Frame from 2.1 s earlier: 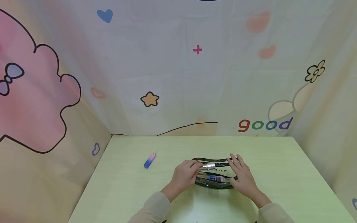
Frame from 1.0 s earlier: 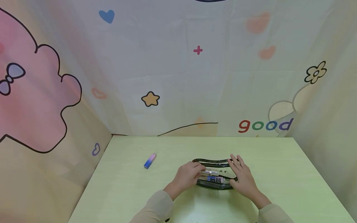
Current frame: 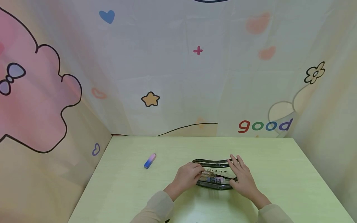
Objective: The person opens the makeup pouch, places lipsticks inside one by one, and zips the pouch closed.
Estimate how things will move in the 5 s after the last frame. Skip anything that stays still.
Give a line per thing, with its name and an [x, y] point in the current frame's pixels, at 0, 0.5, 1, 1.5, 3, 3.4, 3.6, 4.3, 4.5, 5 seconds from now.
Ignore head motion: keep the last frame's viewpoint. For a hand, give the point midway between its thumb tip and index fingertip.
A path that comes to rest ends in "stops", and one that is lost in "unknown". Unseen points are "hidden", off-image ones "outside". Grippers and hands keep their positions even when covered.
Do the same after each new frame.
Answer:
left hand: [204, 168] [203, 168] [203, 168] [203, 168] [174, 161] [166, 160] [163, 160] [157, 162] stops

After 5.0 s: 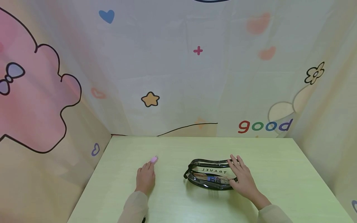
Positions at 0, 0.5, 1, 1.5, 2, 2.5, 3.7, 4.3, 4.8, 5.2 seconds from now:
pink and blue gradient lipstick: [152, 162] [154, 166] [154, 167] [155, 167] [158, 168] [161, 166] [173, 162] [180, 159] [187, 158] [193, 159]
left hand: [158, 163] [159, 165] [159, 165] [159, 166] [162, 166] [164, 165] [173, 160] [179, 158] [185, 157] [191, 158]

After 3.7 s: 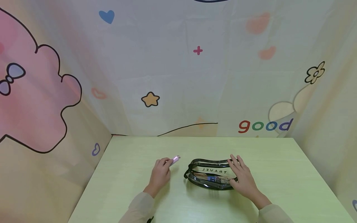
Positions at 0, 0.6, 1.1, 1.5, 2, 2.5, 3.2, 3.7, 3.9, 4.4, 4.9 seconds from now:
pink and blue gradient lipstick: [173, 162] [180, 159] [187, 157] [194, 159] [201, 163] [205, 167] [205, 169] [202, 172] [202, 173] [206, 175] [207, 175]
left hand: [173, 160] [179, 157] [186, 157] [191, 158] [197, 161] [200, 164] [201, 166] stops

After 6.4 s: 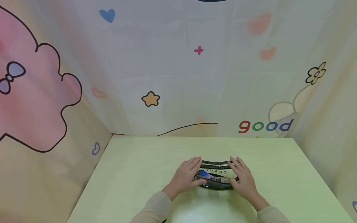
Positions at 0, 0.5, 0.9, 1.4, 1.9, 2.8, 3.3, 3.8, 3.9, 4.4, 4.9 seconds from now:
left hand: [204, 167] [204, 167] [205, 167] [205, 166] [205, 165] [209, 166] [212, 166] unknown
right hand: [229, 165] [228, 165] [228, 168] [229, 169] [229, 169] [243, 162] [244, 169] stops

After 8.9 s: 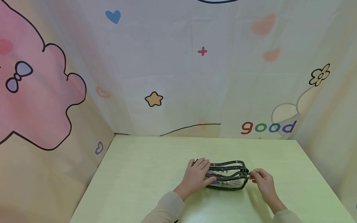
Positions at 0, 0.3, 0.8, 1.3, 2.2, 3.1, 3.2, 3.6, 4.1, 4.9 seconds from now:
right hand: [248, 168] [248, 167] [247, 166] [248, 166] [248, 168] [248, 165] [248, 165] [246, 166] [241, 166] [232, 169]

